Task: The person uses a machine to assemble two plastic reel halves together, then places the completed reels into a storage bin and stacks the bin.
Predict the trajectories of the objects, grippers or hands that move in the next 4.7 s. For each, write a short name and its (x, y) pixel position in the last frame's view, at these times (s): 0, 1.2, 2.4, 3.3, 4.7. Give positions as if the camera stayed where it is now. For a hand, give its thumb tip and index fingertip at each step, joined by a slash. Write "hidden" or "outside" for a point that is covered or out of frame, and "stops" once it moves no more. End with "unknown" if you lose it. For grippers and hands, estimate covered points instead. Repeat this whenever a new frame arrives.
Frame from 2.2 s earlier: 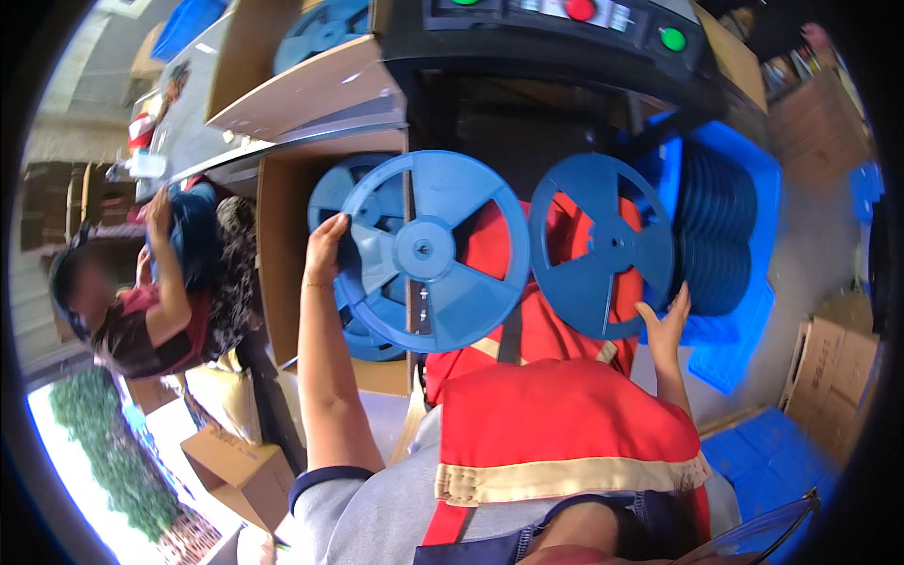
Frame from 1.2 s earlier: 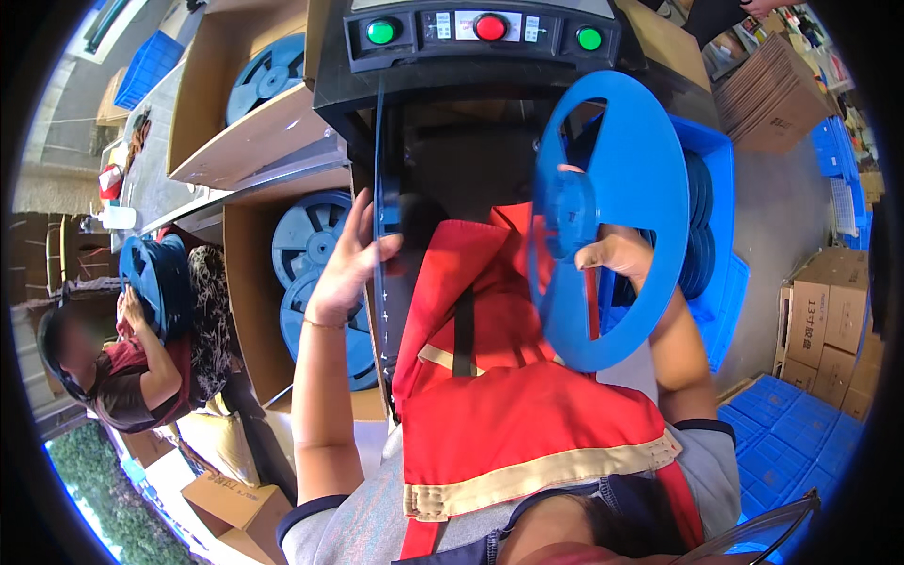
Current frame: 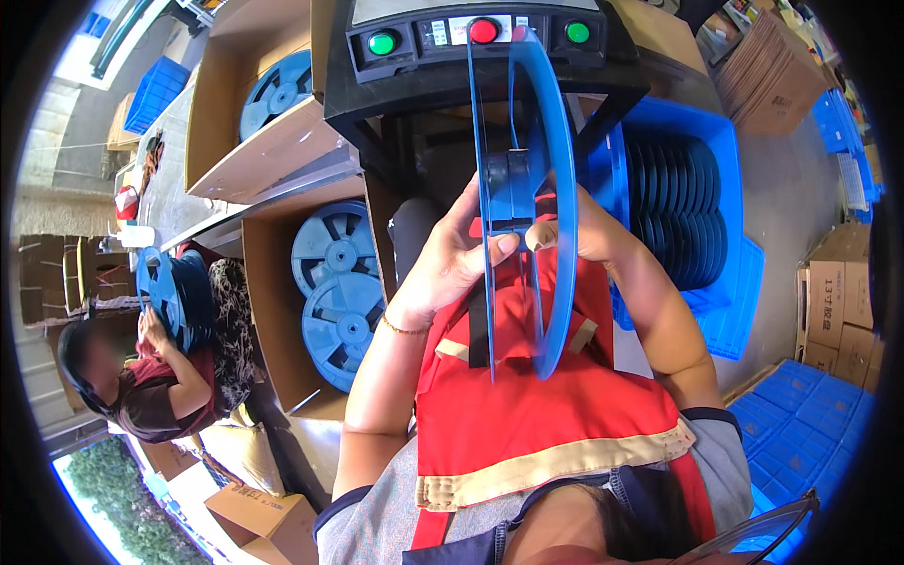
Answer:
light blue plastic reel half: (483, 195) (542, 200) outside outside outside
blue plastic reel half: (544, 201) (594, 194) outside outside outside
assembled blue plastic reel: hidden outside (423, 216) (449, 172) (741, 199)
left hand: (521, 243)/(493, 173) (563, 257)/(523, 165) (358, 197)/(361, 176) (405, 113)/(414, 99) (345, 296)/(340, 292)
right hand: (526, 243)/(519, 162) (556, 246)/(551, 179) outside (573, 9)/outside (762, 205)/(766, 207)

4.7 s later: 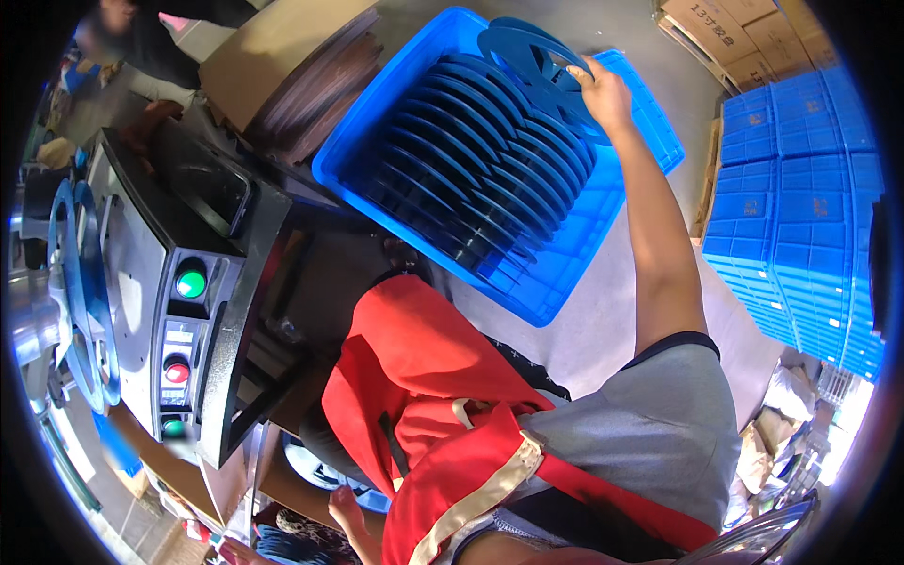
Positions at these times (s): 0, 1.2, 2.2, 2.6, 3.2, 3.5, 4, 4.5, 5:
light blue plastic reel half: hidden (389, 471) (362, 563) (357, 514) (373, 451) (373, 447) (312, 487) (303, 513) (304, 520)
blue plastic reel half: hidden hidden (282, 528) (332, 420) (432, 340) (427, 349) (377, 389) (312, 517) (317, 512)
left hand: (348, 488)/(344, 486) (358, 484)/(348, 488) outside (288, 519)/(285, 507) (371, 450)/(338, 453) (389, 460)/(343, 445) (337, 512)/(282, 479) (336, 555)/(267, 491) (342, 551)/(273, 501)
right hand: (572, 68)/(579, 59) (566, 228)/(563, 217) (317, 500)/(283, 521) (376, 402)/(306, 403) (427, 339)/(424, 284) (407, 365)/(430, 289) (388, 408)/(353, 340) (340, 542)/(263, 486) (346, 530)/(270, 487)

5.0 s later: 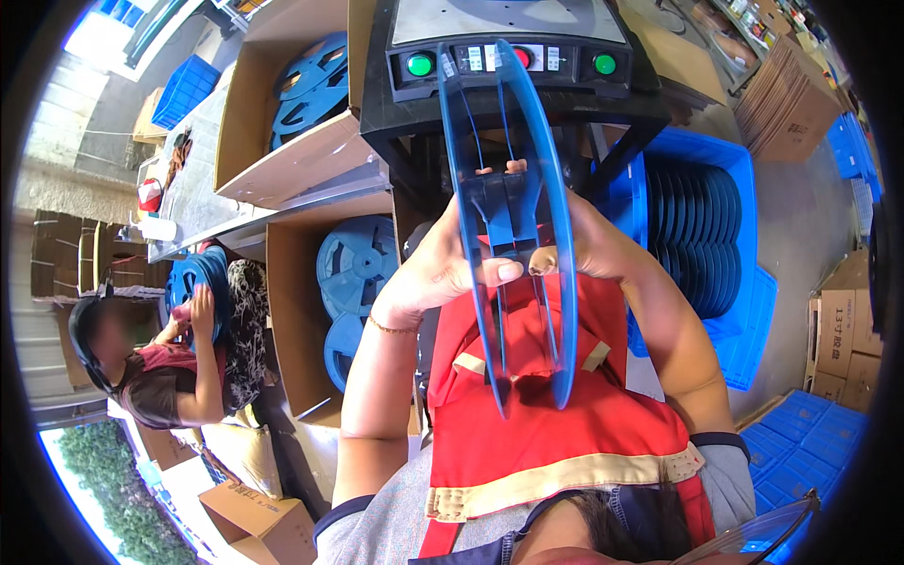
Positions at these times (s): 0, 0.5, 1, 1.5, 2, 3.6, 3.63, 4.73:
light blue plastic reel half: outside outside outside outside (391, 163) (486, 158) (483, 160) (777, 245)
blue plastic reel half: outside outside outside outside (388, 78) (483, 137) (478, 138) (770, 240)
light blue plastic reel half: (473, 226) (463, 228) (480, 232) (692, 199) (642, 39) outside stops
blue plastic reel half: (541, 223) (527, 222) (542, 226) (739, 208) (667, 31) outside stops
left hand: (519, 271)/(494, 177) (514, 273)/(486, 195) (525, 269)/(500, 187) (529, 35)/outside (252, 113)/(240, 116) (450, 140)/(437, 134) (454, 144)/(442, 140) (704, 230)/(719, 214)
right hand: (526, 269)/(513, 169) (522, 270)/(507, 170) (534, 268)/(521, 177) (678, 235)/(681, 203) (652, 50)/outside (550, 112)/(575, 70) (540, 119)/(564, 72) (785, 278)/(791, 276)

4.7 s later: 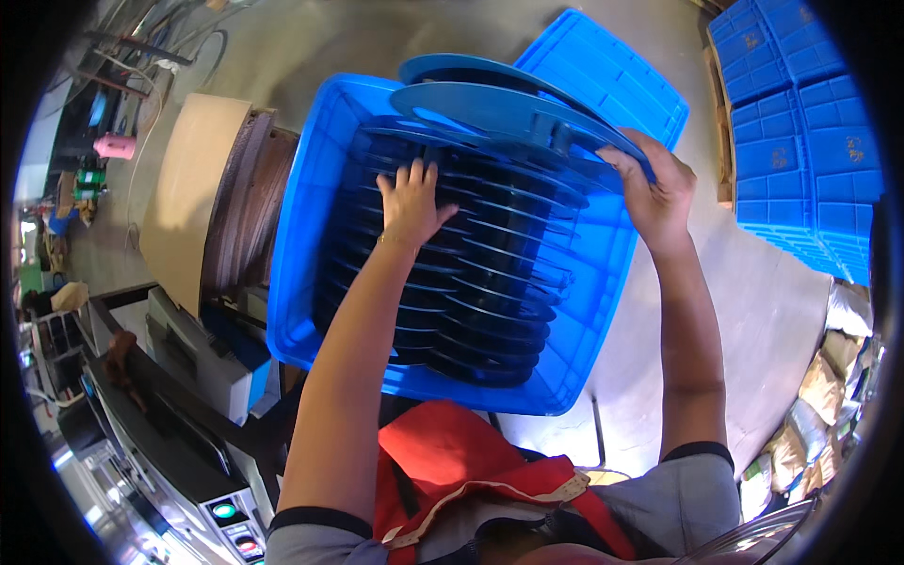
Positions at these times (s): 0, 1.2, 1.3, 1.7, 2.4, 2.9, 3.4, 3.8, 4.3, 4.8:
brown cardboard sheet: (191, 198) (190, 195) (179, 168) (234, 206) (510, 364) (305, 181) (318, 214) (327, 203) (321, 227) (310, 224)
brown cardboard sheet: hidden (194, 198) (184, 170) (239, 213) (507, 374) (620, 340) (578, 290) (581, 284) (568, 286) (596, 236)
blue plastic storage bin: (452, 254) (452, 254) (452, 254) (452, 254) (452, 254) (452, 254) (452, 254) (452, 254) (452, 254) (471, 220)
left hand: (450, 207)/(432, 162) (197, 248)/(194, 249) (170, 236)/(168, 239) (123, 289)/(154, 270) (418, 388)/(451, 374) (300, 233)/(294, 252) (327, 249)/(317, 211) (353, 215)/(324, 203) (314, 327)/(266, 330) (327, 309)/(279, 324)
right hand: (610, 152)/(616, 134) (482, 251)/(475, 243) (445, 253)/(440, 242) (477, 257)/(442, 212) (599, 354)/(583, 336) (662, 318)/(687, 279) (579, 311)/(607, 279) (584, 318)/(609, 289) (594, 318)/(625, 302) (594, 253)/(606, 253)

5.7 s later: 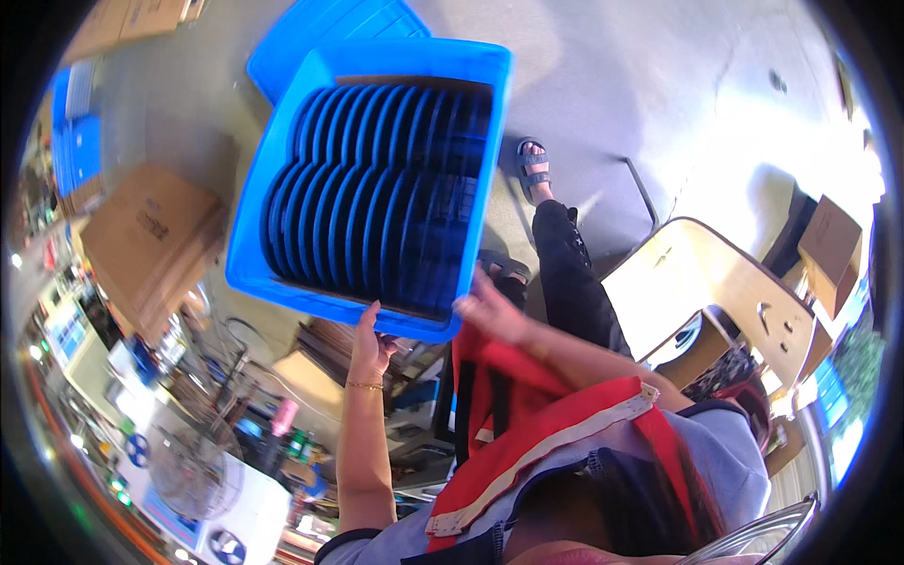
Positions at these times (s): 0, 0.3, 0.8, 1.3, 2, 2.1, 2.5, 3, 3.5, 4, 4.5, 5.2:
brown cardboard sheet: (360, 307) (335, 285) (436, 262) hidden hidden hidden hidden hidden hidden hidden hidden hidden
brown cardboard sheet: (412, 83) (391, 37) (315, 59) (281, 91) (331, 39) (338, 38) hidden hidden hidden hidden hidden hidden
blue plastic storage bin: (374, 191) (381, 144) (375, 142) (344, 160) (381, 128) (390, 126) (515, 145) hidden hidden hidden hidden hidden
left hand: (377, 302)/(389, 309) (375, 277)/(387, 279) (332, 289)/(317, 289) (339, 311)/(333, 298) (259, 295)/(253, 279) (243, 288)/(239, 267) (90, 358)/(84, 272) unknown
right hand: (453, 301)/(462, 266) (437, 273)/(455, 218) (508, 209)/(504, 161) (464, 90)/(458, 90) (515, 133)/(512, 138) (521, 129)/(518, 131) (644, 147)/(622, 114) unknown

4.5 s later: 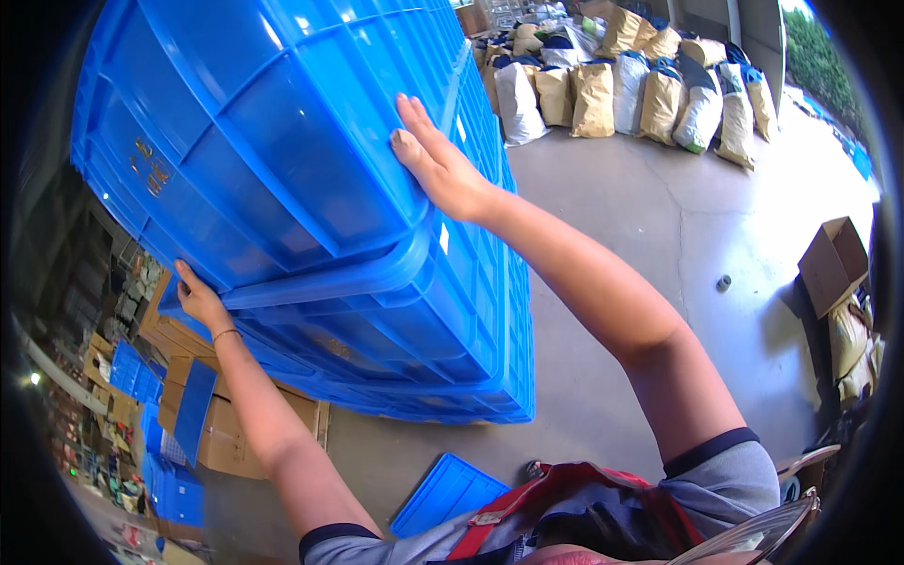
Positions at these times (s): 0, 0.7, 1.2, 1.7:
blue plastic storage bin: (268, 141) (306, 202) (473, 258) hidden
left hand: (179, 261)/(184, 274) (176, 265)/(184, 264) (525, 539)/(531, 543) (543, 550)/(539, 553)
right hand: (393, 139)/(406, 101) (405, 206)/(415, 155) (548, 433)/(543, 434) (529, 484)/(534, 482)

